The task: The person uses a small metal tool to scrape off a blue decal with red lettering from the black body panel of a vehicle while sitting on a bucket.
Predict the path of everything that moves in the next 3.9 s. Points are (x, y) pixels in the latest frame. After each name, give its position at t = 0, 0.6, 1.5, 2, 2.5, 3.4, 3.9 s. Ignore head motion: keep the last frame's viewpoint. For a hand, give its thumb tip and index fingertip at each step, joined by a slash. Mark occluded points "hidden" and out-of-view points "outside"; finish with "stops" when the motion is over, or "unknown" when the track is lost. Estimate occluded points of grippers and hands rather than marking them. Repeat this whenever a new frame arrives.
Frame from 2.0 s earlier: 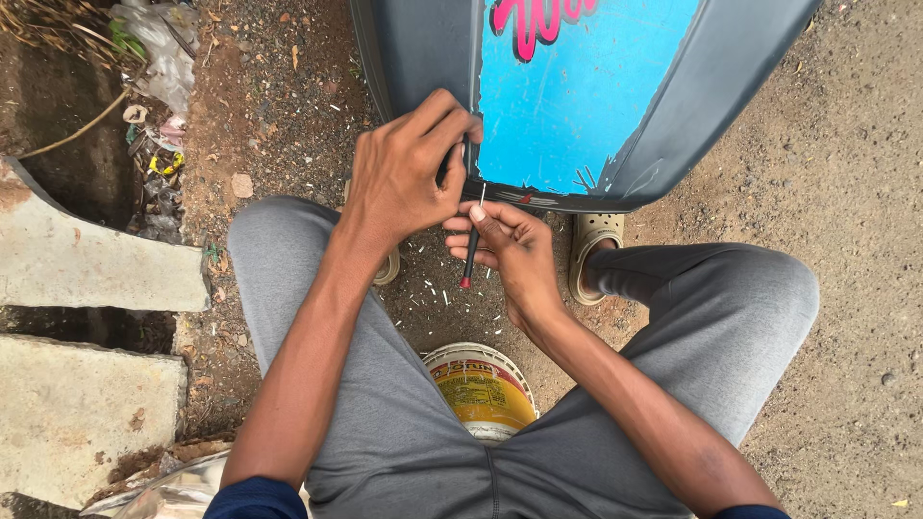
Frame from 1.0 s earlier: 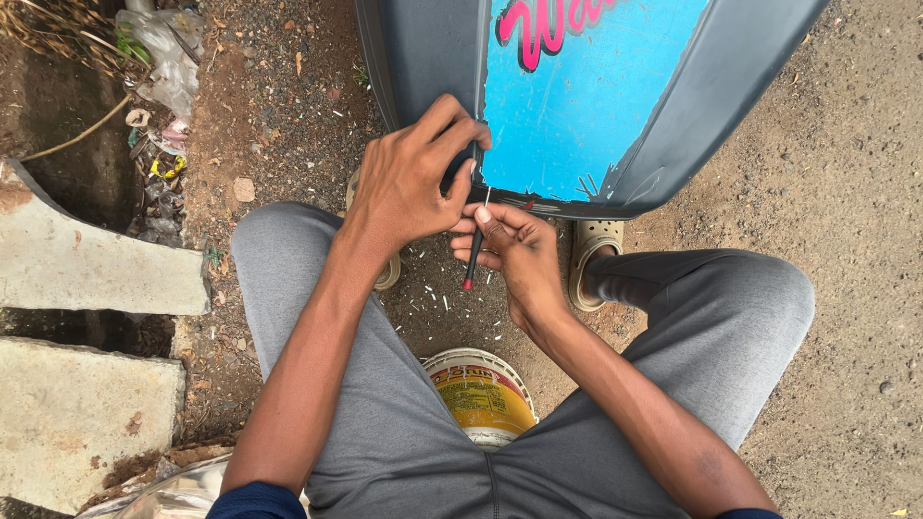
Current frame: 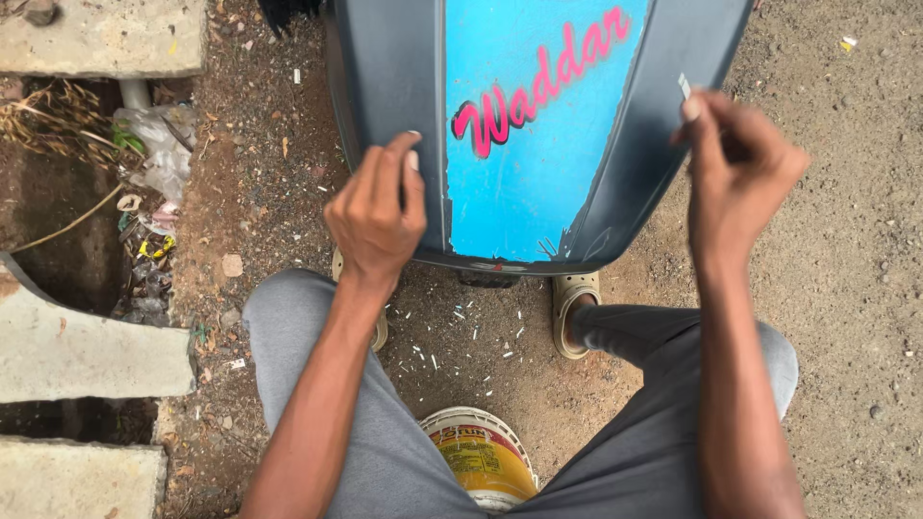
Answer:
black craft knife with red end cap: (698, 115) (566, 242) (559, 261) (559, 263) (560, 262) (590, 268) (607, 227)
left hand: (405, 152)/(408, 134) (485, 221)/(505, 190) (543, 257)/(553, 234) (540, 261)/(561, 232) (539, 260)/(560, 232) (515, 227)/(522, 211) (450, 172)/(446, 161)
right hand: (695, 94)/(695, 88) (562, 244)/(568, 217) (554, 258)/(564, 240) (552, 262)/(565, 239) (552, 261)/(567, 237) (576, 261)/(577, 243) (586, 222)/(592, 210)

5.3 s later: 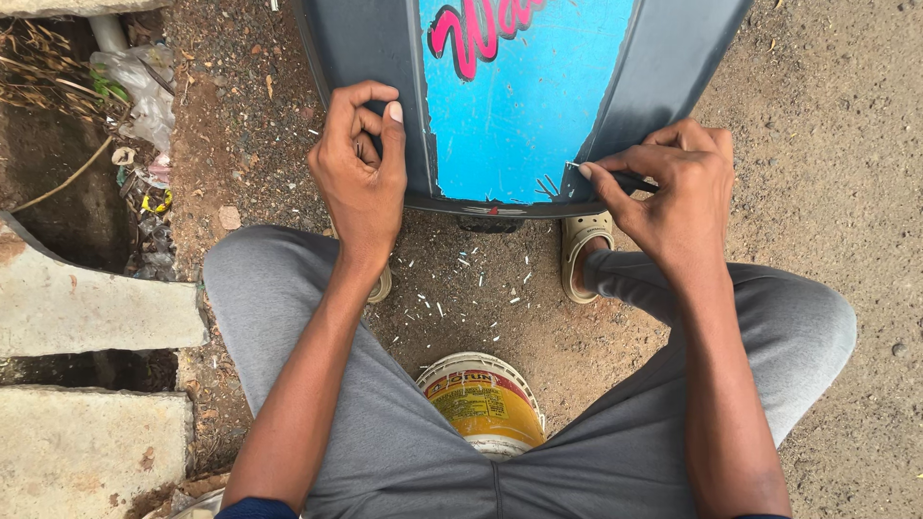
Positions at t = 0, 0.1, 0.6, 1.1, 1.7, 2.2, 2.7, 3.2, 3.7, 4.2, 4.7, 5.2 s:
black craft knife with red end cap: (620, 177) (622, 177) (621, 178) (619, 176) (617, 178) (616, 177) (614, 177) (613, 178) (612, 178) (611, 177) (611, 175) (626, 200)
left hand: (392, 112)/(390, 97) (393, 114)/(391, 99) (398, 116)/(393, 99) (396, 116)/(390, 101) (400, 117)/(387, 95) (401, 116)/(388, 95) (397, 116)/(386, 98) (397, 116)/(386, 98) (396, 118)/(385, 98) (395, 118)/(384, 100) (393, 118)/(384, 101) (413, 131)/(398, 110)
right hand: (591, 175)/(607, 166) (590, 173)/(610, 165) (590, 173)/(608, 162) (588, 174)/(607, 165) (588, 175)/(606, 169) (586, 176)/(605, 168) (583, 173)/(604, 168) (582, 174)/(603, 168) (581, 176)/(602, 168) (580, 175)/(601, 168) (578, 175)/(600, 165) (598, 198)/(614, 190)

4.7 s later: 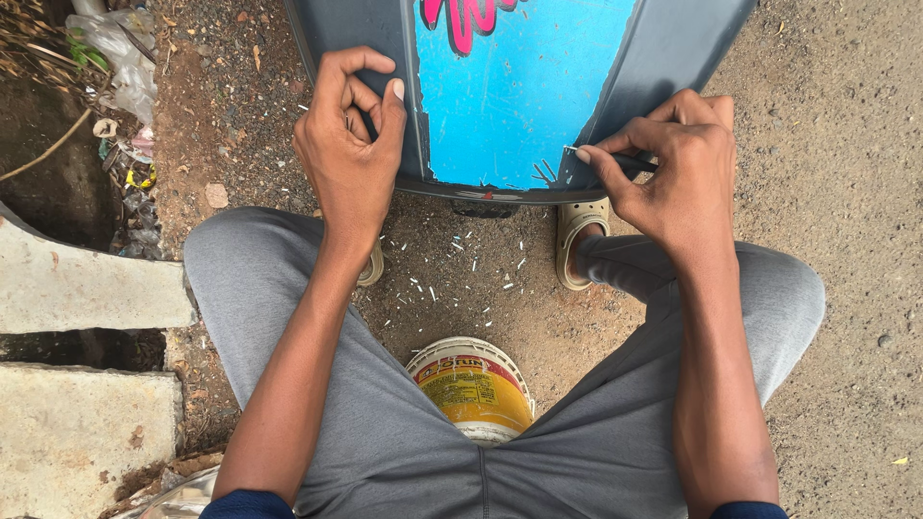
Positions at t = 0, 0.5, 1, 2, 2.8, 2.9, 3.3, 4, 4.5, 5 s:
black craft knife with red end cap: (620, 159) (634, 185) (635, 191) (631, 189) (631, 197) (630, 197) (629, 198) (633, 199) (625, 200) (638, 185)
left hand: (393, 89)/(384, 69) (414, 103)/(399, 79) (559, 162)/(506, 99) (583, 168)/(550, 111) (581, 172)/(549, 117) (583, 171)/(550, 117) (582, 172)/(549, 118) (578, 171)/(547, 116) (547, 137)/(535, 106) (519, 138)/(518, 116)
right hand: (585, 157)/(609, 147) (605, 182)/(623, 174) (603, 182)/(622, 175) (597, 177)/(616, 171) (599, 177)/(613, 177) (599, 179)/(613, 176) (599, 178)/(612, 178) (605, 179)/(616, 182) (599, 179)/(614, 182) (614, 162)/(627, 176)

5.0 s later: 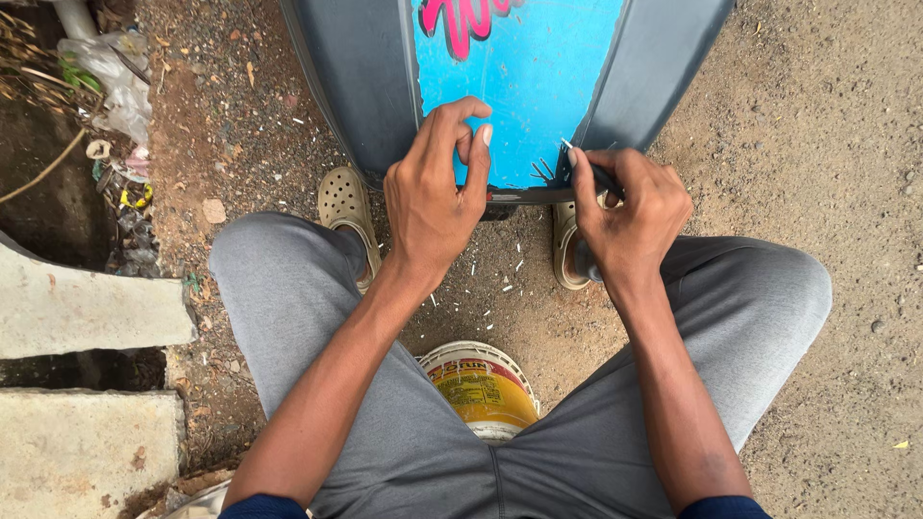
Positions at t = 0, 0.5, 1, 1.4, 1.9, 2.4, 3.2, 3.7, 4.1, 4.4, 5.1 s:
black craft knife with red end cap: (600, 176) (571, 200) (490, 234) stops
left hand: (482, 133)/(479, 112) (454, 114)/(453, 94) (494, 208)/(493, 199) (497, 204)/(493, 206) (495, 200)/(497, 205) stops
right hand: (577, 155)/(589, 168) (551, 188)/(565, 188) (486, 228)/(477, 217) (488, 226)/(479, 216) (488, 224)/(474, 215) stops

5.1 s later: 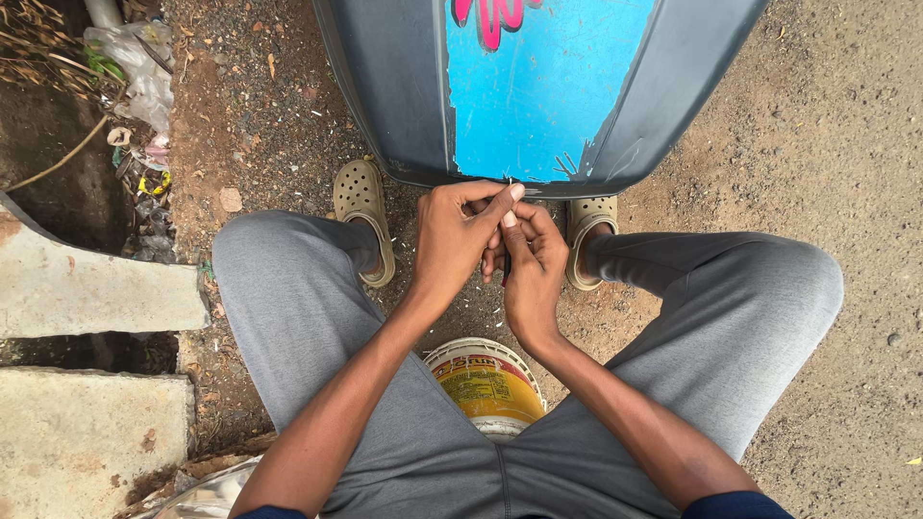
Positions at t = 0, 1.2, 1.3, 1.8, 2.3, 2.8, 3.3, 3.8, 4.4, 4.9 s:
left hand: (516, 189)/(520, 203) (518, 187)/(522, 201) (518, 187)/(521, 203) (519, 185)/(521, 205) (517, 184)/(519, 203) (516, 187)/(519, 181) (517, 196)/(509, 188) (518, 193)/(517, 186) stops
right hand: (508, 216)/(493, 208) (509, 212)/(496, 211) (511, 212)/(497, 211) (511, 209)/(497, 208) (517, 211)/(502, 207) (508, 221)/(498, 216) (525, 216)/(513, 214) stops

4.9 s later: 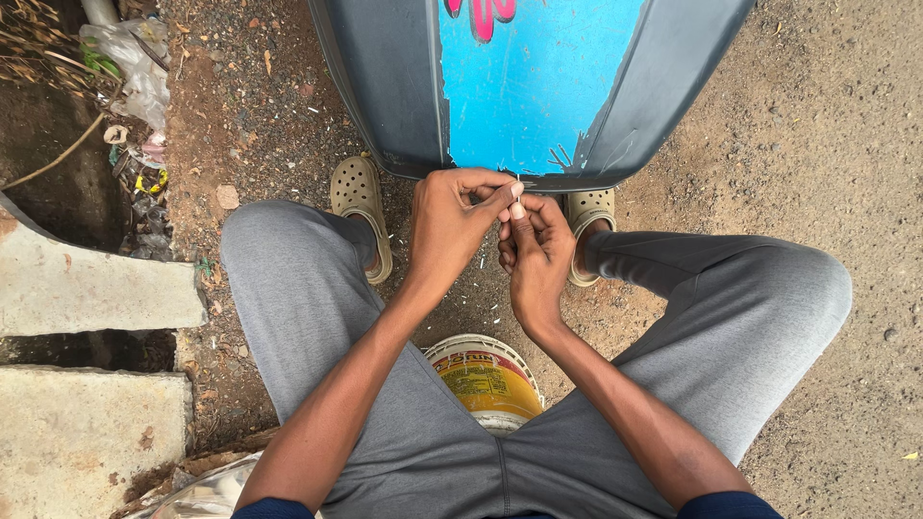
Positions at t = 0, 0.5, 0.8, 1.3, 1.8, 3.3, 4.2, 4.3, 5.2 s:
black craft knife with red end cap: (516, 222) (517, 222) (517, 222) (518, 221) (516, 221) (520, 217) (447, 250) (438, 234) (326, 193)
left hand: (515, 187)/(515, 180) (516, 187)/(516, 181) (514, 186)/(515, 176) (514, 188)/(515, 179) (516, 185)/(517, 176) (517, 184)/(521, 178) (432, 191)/(451, 200) (423, 183)/(446, 193) (238, 182)/(269, 184)
right hand: (515, 206)/(504, 209) (514, 205)/(505, 208) (514, 206)/(505, 207) (513, 202)/(506, 203) (514, 202)/(506, 204) (519, 202)/(510, 200) (456, 248)/(429, 264) (456, 248)/(436, 258) (398, 373)/(390, 368)

